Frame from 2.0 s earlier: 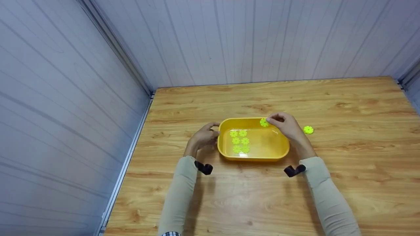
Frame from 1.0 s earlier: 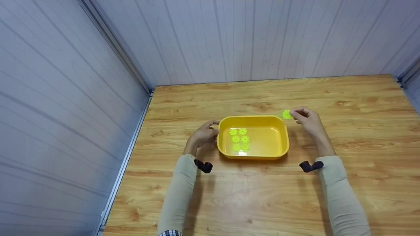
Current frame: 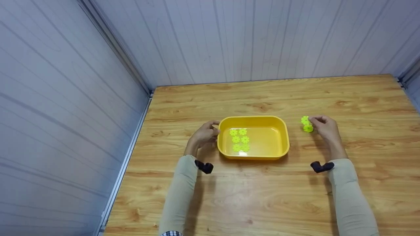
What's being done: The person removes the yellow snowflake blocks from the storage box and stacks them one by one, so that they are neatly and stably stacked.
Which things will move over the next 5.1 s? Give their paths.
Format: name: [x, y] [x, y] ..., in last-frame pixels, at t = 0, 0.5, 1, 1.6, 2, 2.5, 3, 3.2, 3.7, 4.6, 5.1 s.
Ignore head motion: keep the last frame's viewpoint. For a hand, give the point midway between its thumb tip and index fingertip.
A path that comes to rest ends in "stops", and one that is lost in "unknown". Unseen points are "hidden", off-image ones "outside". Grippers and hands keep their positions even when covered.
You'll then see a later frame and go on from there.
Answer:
right hand: [307, 117] [311, 122] [310, 123] [310, 124] [312, 123] [313, 119] [305, 114] [299, 113] [284, 112] [258, 123] [250, 130]

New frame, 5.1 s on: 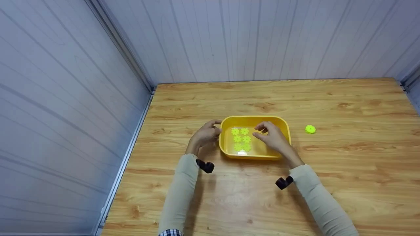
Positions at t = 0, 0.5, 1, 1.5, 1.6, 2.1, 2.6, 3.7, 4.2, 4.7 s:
yellow snowflake block: [247, 147] [247, 147] [247, 147] [246, 147] [246, 147] [248, 148] [247, 138] [262, 122] [271, 118] [282, 114]
right hand: [252, 130] [248, 136] [245, 142] [244, 147] [244, 147] [247, 145] [249, 132] [263, 118] [272, 113] [284, 110]

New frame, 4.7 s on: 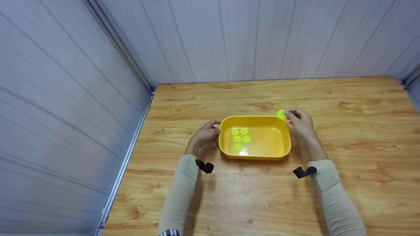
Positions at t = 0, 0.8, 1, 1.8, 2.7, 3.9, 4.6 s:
yellow snowflake block: [282, 114] [298, 117] [302, 118] [312, 124] [310, 126] stops
right hand: [283, 110] [299, 114] [303, 116] [314, 121] [312, 123] [314, 123] [310, 117]

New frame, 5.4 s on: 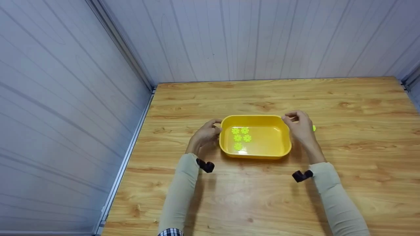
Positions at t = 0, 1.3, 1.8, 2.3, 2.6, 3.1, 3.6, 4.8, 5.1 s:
yellow snowflake block: [247, 138] [247, 138] [247, 138] [247, 138] [247, 139] [247, 140] [248, 133] [269, 119] [277, 117]
right hand: [283, 114] [251, 128] [248, 133] [246, 137] [247, 138] [247, 136] [250, 130] [271, 116] [279, 114]

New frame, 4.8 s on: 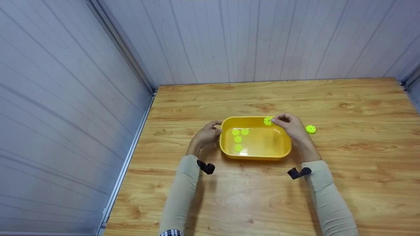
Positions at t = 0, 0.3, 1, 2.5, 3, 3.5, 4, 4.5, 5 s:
yellow snowflake block: [268, 121] [276, 118] [296, 117] [312, 127] stops
right hand: [271, 118] [279, 115] [299, 116] [315, 125] [314, 124] [314, 125] [315, 126] [318, 126] [315, 120]

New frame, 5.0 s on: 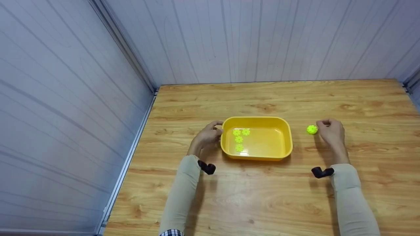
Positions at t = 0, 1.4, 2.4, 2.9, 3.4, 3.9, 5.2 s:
right hand: [316, 121] [275, 117] [249, 132] [242, 139] [239, 145] [237, 147] [241, 140]

